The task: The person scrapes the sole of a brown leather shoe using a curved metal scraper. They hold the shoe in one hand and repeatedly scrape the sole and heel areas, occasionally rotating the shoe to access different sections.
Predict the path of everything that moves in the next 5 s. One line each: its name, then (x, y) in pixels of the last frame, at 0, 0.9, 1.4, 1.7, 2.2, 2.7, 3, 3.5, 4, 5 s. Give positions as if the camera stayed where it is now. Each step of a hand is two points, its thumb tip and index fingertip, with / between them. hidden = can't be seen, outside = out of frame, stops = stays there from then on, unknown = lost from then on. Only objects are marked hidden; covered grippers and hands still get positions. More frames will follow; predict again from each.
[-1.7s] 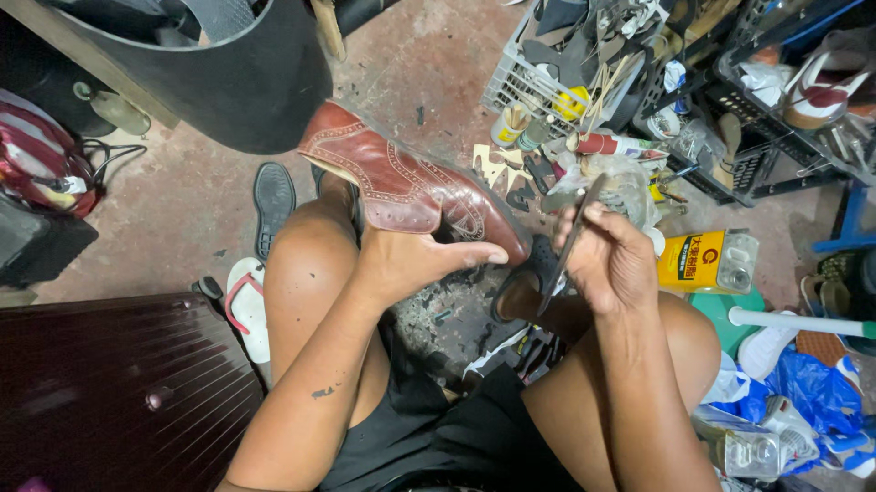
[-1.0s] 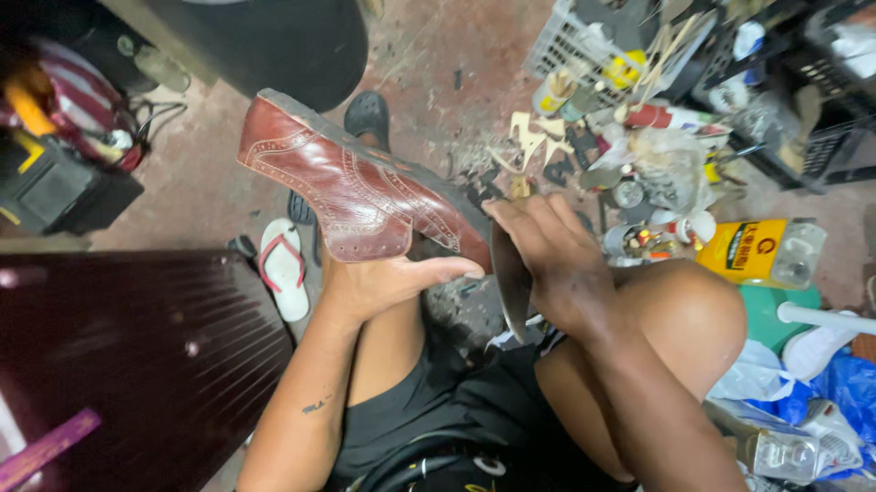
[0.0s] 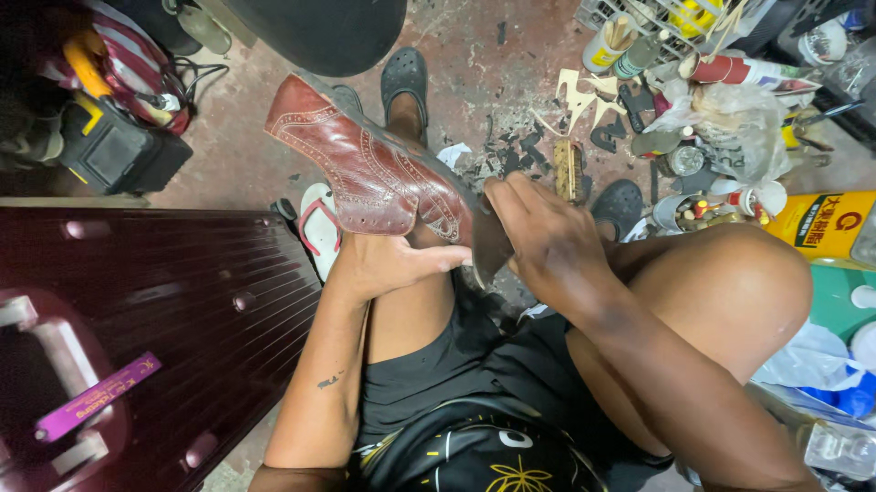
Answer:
brown leather brogue shoe: (376, 171) (381, 176) (403, 190) (383, 180) (377, 179) (400, 196) (381, 182) (379, 178) (376, 178) (404, 184)
curved metal scraper blade: (489, 239) (505, 280) (504, 216) (507, 290) (493, 269) (495, 212) (496, 298) (488, 264) (478, 245) (498, 258)
left hand: (469, 263)/(443, 201) (454, 264)/(436, 198) (479, 283)/(465, 226) (463, 268)/(447, 209) (461, 263)/(443, 221) (473, 288)/(461, 240) (462, 277)/(446, 231) (461, 268)/(446, 225) (451, 262)/(439, 215) (478, 278)/(463, 223)
right hand: (515, 244)/(494, 190) (517, 255)/(491, 210) (510, 224)/(489, 192) (521, 265)/(500, 216) (510, 268)/(490, 212) (506, 218)/(493, 190) (514, 259)/(491, 215) (508, 246)/(495, 210) (499, 256)/(502, 215) (512, 254)/(500, 205)

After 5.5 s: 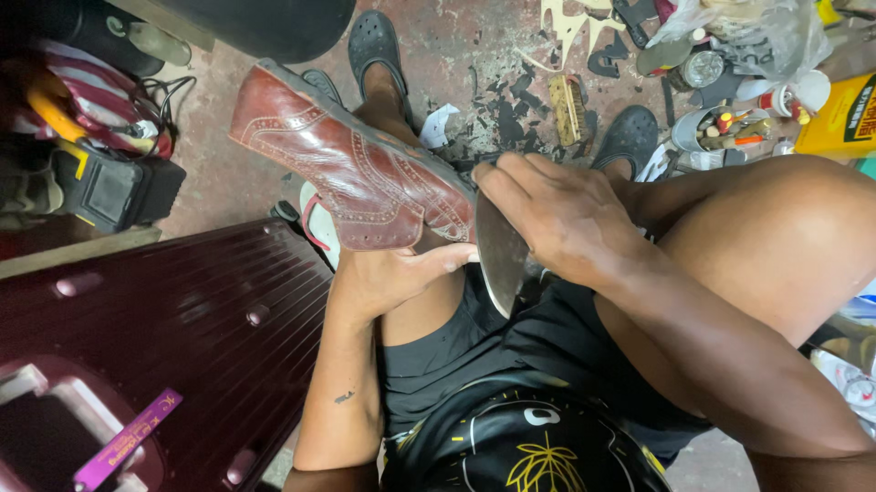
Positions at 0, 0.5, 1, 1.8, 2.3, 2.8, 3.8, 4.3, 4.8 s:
curved metal scraper blade: (500, 250) (491, 201) (488, 228) (485, 250) (479, 264) (478, 241) (479, 247) (473, 225) (471, 203)
left hand: (472, 257)/(451, 206) (472, 258)/(447, 204) (470, 255)/(438, 198) (373, 215)/(370, 174) (412, 202)/(408, 184) (414, 196)/(409, 177) (426, 201)/(421, 186) (423, 201)/(419, 187) (425, 206)/(431, 195)
right hand: (510, 210)/(479, 167) (512, 206)/(485, 164) (506, 204)/(483, 168) (473, 224)/(470, 186) (488, 215)/(477, 199) (478, 224)/(476, 189) (493, 223)/(479, 189) (494, 214)/(478, 179) (500, 210)/(478, 170)

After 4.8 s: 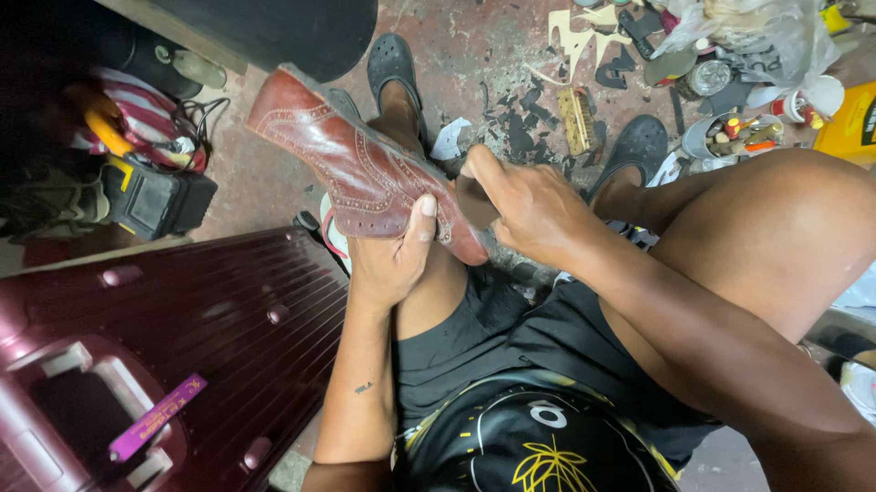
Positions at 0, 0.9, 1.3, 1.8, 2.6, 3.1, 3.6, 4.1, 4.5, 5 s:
brown leather brogue shoe: (367, 167) (371, 163) (377, 168) (377, 172) (375, 179) (360, 192) (358, 192) (366, 198) (371, 180) (380, 192)
curved metal scraper blade: (475, 201) (490, 250) (484, 217) (484, 225) (474, 208) (501, 239) (472, 258) (458, 206) (489, 254) (472, 214)
left hand: (428, 199)/(435, 190) (431, 205)/(430, 191) (433, 205)/(431, 189) (433, 210)/(431, 196) (440, 223)/(418, 190) (420, 239)/(423, 220) (424, 243)/(428, 223) (434, 244)/(427, 215) (440, 235)/(440, 212) (449, 242)/(436, 209)
right hand: (502, 208)/(480, 169) (499, 223)/(475, 187) (503, 215)/(482, 173) (482, 214)/(474, 178) (495, 214)/(474, 172) (486, 226)/(472, 188) (479, 227)/(457, 202) (484, 201)/(464, 171) (501, 234)/(474, 197) (496, 218)/(475, 179)

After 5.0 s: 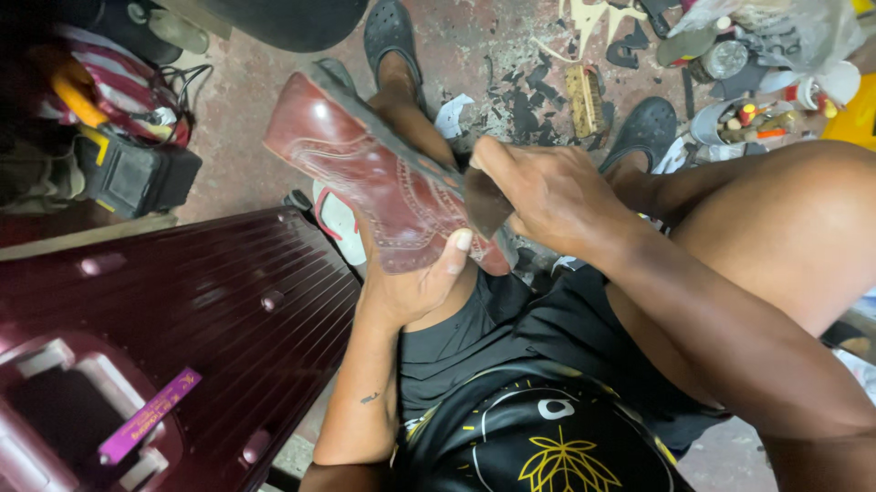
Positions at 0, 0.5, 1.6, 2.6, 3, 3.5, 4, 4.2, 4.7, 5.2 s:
brown leather brogue shoe: (390, 178) (392, 165) (392, 165) (386, 170) (391, 159) (387, 157) (386, 161) (344, 161) (372, 189) (380, 188)
curved metal scraper blade: (486, 202) (495, 224) (486, 209) (459, 191) (466, 203) (455, 179) (520, 126) (525, 126) (519, 116) (471, 147)
left hand: (465, 233)/(451, 197) (468, 229)/(457, 194) (464, 221)/(451, 182) (451, 227)/(445, 186) (452, 229)/(449, 181) (453, 221)/(448, 175) (405, 199)/(416, 173) (363, 203)/(365, 160) (354, 208)/(353, 166) (358, 192)/(327, 105)
right hand: (511, 207)/(492, 164) (505, 206)/(498, 174) (505, 208)/(492, 162) (487, 171)/(473, 143) (491, 186)/(476, 152) (483, 152)/(471, 126) (491, 143)/(506, 138) (487, 163)/(506, 163) (502, 123)/(512, 94) (473, 136)/(494, 129)

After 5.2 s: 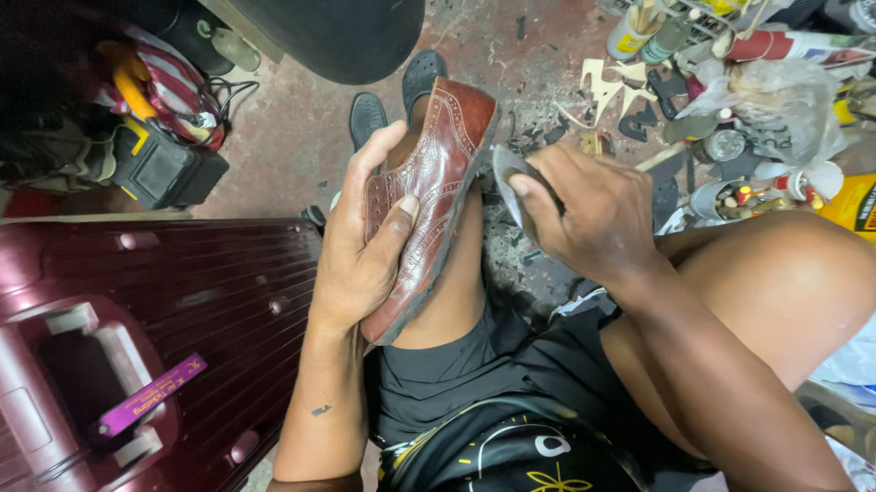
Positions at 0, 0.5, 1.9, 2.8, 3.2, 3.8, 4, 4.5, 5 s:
curved metal scraper blade: (512, 184) (491, 173) (482, 193) (481, 210) (483, 219) (482, 227) (481, 238) (477, 215) (477, 222)
left hand: (408, 208)/(396, 130) (411, 196)/(409, 125) (413, 192)/(424, 140) (422, 193)/(435, 144) (418, 195)/(433, 148) (414, 204)/(432, 156) (414, 203)/(431, 156) (420, 201)/(436, 161) (422, 203)/(437, 173)
right hand: (516, 175)/(534, 172) (478, 179)/(520, 184) (472, 200)/(512, 207) (474, 218)/(516, 220) (474, 226)/(497, 216) (474, 234)/(505, 220) (470, 236)/(495, 228) (473, 223)/(509, 217) (472, 230)/(508, 227)

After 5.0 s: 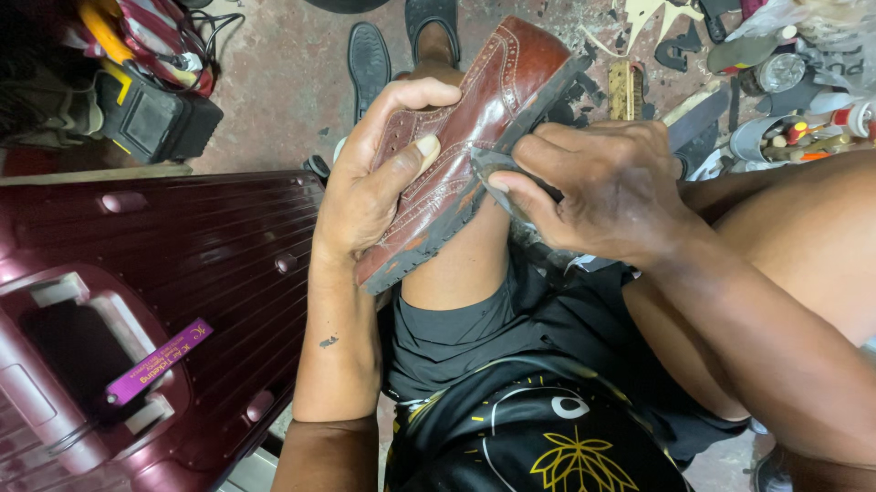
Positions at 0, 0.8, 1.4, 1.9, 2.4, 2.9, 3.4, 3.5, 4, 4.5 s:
curved metal scraper blade: (500, 169) (496, 189) (502, 174) (493, 210) (510, 166) (493, 202) (503, 171) (503, 175) (492, 206) (500, 175)
left hand: (435, 149)/(452, 110) (436, 149)/(451, 111) (435, 148)/(446, 112) (434, 144)/(446, 106) (438, 151)/(448, 117) (435, 147)/(445, 113) (436, 148)/(445, 120) (436, 150)/(445, 122) (432, 145)/(440, 121) (426, 152)/(434, 128)
right hand: (493, 180)/(536, 175) (486, 197)/(538, 200) (495, 188)/(551, 195) (487, 214)/(534, 212) (498, 181)/(552, 189) (486, 212)/(535, 212) (494, 189)/(552, 195) (493, 191)/(551, 200) (486, 218)/(531, 217) (492, 193)/(541, 193)

